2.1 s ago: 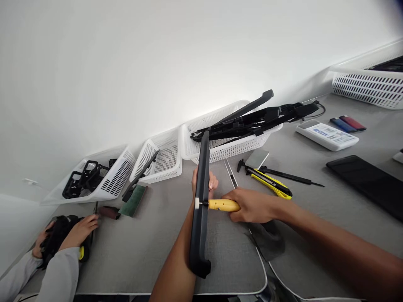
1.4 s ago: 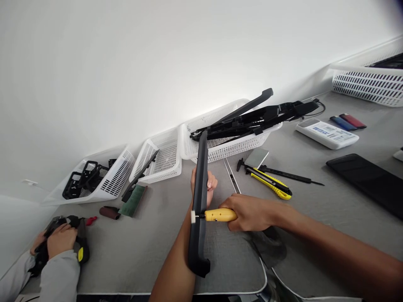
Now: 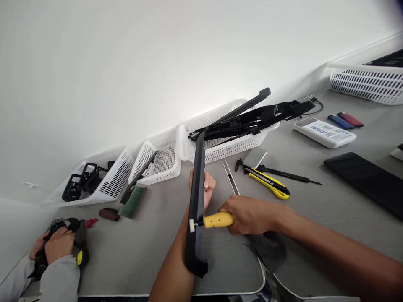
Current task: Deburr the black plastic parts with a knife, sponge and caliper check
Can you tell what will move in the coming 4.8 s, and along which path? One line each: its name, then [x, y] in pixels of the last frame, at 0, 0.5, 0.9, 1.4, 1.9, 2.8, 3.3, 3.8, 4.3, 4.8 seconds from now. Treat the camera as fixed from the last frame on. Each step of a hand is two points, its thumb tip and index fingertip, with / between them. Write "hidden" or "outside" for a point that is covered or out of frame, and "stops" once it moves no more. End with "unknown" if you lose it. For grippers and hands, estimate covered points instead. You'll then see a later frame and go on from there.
long black plastic trim part: [196, 201] [202, 202] [209, 204] [214, 206] [204, 203] [195, 201] [192, 199] [194, 197] [199, 200] [218, 197]
yellow rotary polishing tool: [222, 220] [229, 180] [238, 163] [246, 155] [230, 178] [221, 227] [217, 219] [226, 173] [221, 187] [211, 188]
dark grey sanding sheet: [268, 248] [268, 248] [268, 248] [268, 248] [268, 248] [268, 248] [268, 248] [268, 248] [268, 248] [233, 273]
left hand: [200, 165]/[200, 181] [200, 164]/[207, 182] [209, 164]/[216, 180] [214, 166]/[221, 185] [202, 163]/[208, 183] [198, 165]/[198, 182] [193, 165]/[195, 180] [187, 163]/[197, 176] [191, 163]/[200, 175] [201, 164]/[214, 177]
right hand: [236, 230]/[235, 228] [229, 192]/[236, 192] [230, 175]/[242, 175] [234, 165]/[245, 167] [228, 189]/[238, 188] [240, 237]/[237, 232] [243, 236]/[226, 229] [231, 184]/[226, 172] [235, 190]/[232, 186] [235, 243]/[241, 248]

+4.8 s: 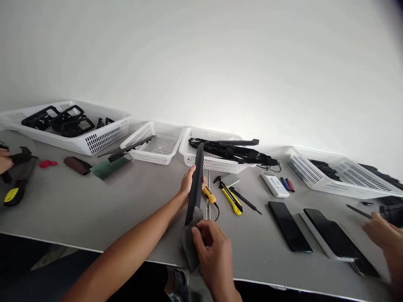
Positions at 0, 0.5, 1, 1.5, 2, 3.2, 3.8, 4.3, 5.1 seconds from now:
long black plastic trim part: [196, 193] [200, 208] [223, 207] [208, 203] [214, 216] [211, 213] [192, 183] [192, 174] [198, 170]
dark grey sanding sheet: [191, 242] [205, 195] [228, 160] [206, 222] [216, 218] [216, 239] [227, 240] stops
black caliper: [238, 195] [238, 195] [238, 195] [238, 195] [238, 195] [238, 195] [238, 195] [239, 185] [234, 186]
left hand: [196, 163]/[200, 177] [210, 172]/[205, 183] [232, 200]/[226, 193] [207, 176]/[214, 183] [225, 190]/[226, 195] [221, 182]/[218, 191] [185, 155]/[195, 163] [187, 159]/[191, 157] [211, 172]/[210, 174]
right hand: [197, 227]/[198, 234] [212, 182]/[210, 187] [237, 149]/[236, 155] [208, 203]/[207, 211] [224, 202]/[222, 208] [196, 251]/[193, 260] [246, 200]/[244, 193] [245, 193]/[243, 192] [237, 190]/[239, 194]

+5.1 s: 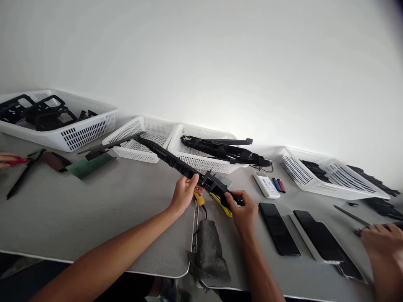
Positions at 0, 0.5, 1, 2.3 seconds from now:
left hand: [199, 173]/[199, 174] [198, 173]/[198, 186] [198, 173]/[201, 187] [215, 191]/[215, 193]
right hand: [227, 192]/[230, 195] [226, 193]/[230, 198] [226, 194]/[235, 203] [232, 193]/[239, 198]

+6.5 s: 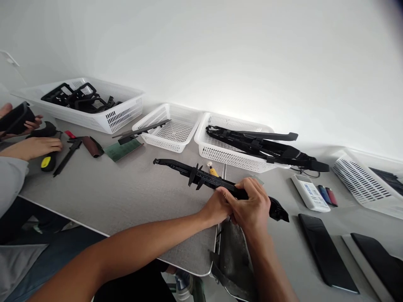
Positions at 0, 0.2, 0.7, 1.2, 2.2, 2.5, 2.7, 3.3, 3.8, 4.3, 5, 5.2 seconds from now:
long black plastic trim part: [220, 185] [218, 185] [222, 183] [227, 170] [279, 129] stops
black caliper: [216, 182] [215, 184] [252, 170] [237, 179] [236, 173] [236, 170] [237, 169] [249, 163] [234, 167] stops
black plastic trim part with flared end: [144, 131] [144, 131] [144, 131] [144, 131] [144, 131] [139, 126] [130, 107] [226, 144] [237, 150] [237, 153] stops
left hand: [237, 208]/[237, 214] [237, 208]/[236, 216] [255, 212]/[247, 211] [237, 180]/[234, 192] [195, 131]/[193, 130] [132, 126]/[126, 128] [114, 111]/[113, 121] [219, 165]/[218, 164] [225, 172]/[217, 177] [229, 174]/[219, 182] stops
right hand: [225, 184]/[238, 195] [225, 186]/[237, 195] [253, 179]/[257, 194] [246, 179]/[246, 181] [239, 177]/[238, 177] [238, 171]/[237, 178] [239, 170]/[237, 178] [252, 172]/[245, 174] [241, 173]/[236, 165] [239, 173]/[241, 168] [237, 172]/[238, 170] [238, 172]/[240, 174]

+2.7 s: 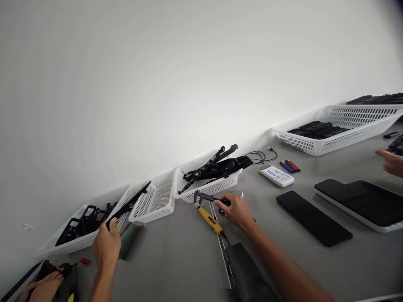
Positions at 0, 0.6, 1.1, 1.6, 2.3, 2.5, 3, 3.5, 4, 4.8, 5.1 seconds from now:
black caliper: [215, 200] [221, 189] [214, 199] [217, 199] [218, 198] [218, 198] [219, 198] [234, 182] [235, 185] [219, 197] [245, 179]
black plastic trim part with flared end: [125, 210] [192, 191] [200, 190] [200, 192] [200, 193] [201, 194] [203, 194] [215, 196] [212, 200] [202, 214] [212, 224]
left hand: [116, 219]/[118, 226] [196, 208]/[202, 205] [202, 210]/[206, 216] [204, 210]/[208, 219] [205, 211]/[210, 218] [205, 211]/[211, 218] [205, 210]/[212, 213] [216, 219]/[221, 219] [214, 218]/[217, 218] [206, 211]/[210, 205] [216, 221]/[220, 213]
right hand: [215, 199]/[222, 205] [226, 194]/[225, 198] [219, 201]/[214, 196] [217, 201]/[219, 196] [218, 201]/[220, 197] [218, 201]/[224, 200] [218, 201]/[226, 201] [234, 186]/[236, 184] [233, 186]/[235, 186] [219, 200]/[223, 198] [242, 183]/[244, 182]

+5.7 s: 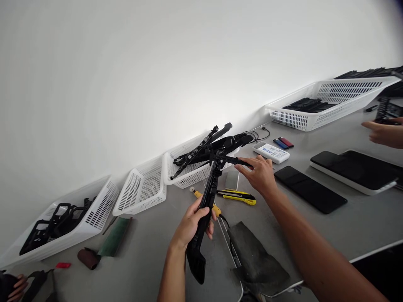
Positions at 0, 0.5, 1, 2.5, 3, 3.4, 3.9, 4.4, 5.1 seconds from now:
black caliper: [235, 161] [236, 162] [236, 162] [235, 177] [240, 174] [239, 177] [234, 180] [246, 178] [246, 178]
black plastic trim part with flared end: [205, 211] [204, 213] [204, 213] [198, 201] [195, 204] [196, 203] [196, 206] [194, 207] [203, 229]
yellow and black utility knife: [238, 196] [238, 196] [238, 196] [238, 196] [238, 196] [238, 196] [238, 196] [221, 186] [212, 176]
left hand: [211, 207]/[213, 196] [210, 208]/[214, 199] [208, 207]/[213, 203] [191, 193]/[205, 192] [188, 192]/[201, 191] [189, 192]/[203, 192] [189, 192]/[202, 191] [187, 193]/[200, 195] [200, 199]/[208, 191]
right hand: [236, 163]/[236, 161] [235, 165]/[240, 163] [235, 164]/[240, 163] [226, 175]/[226, 177] [225, 187]/[223, 188] [222, 181]/[229, 190] [225, 178]/[228, 184] [222, 187]/[220, 182] [218, 183]/[214, 166]

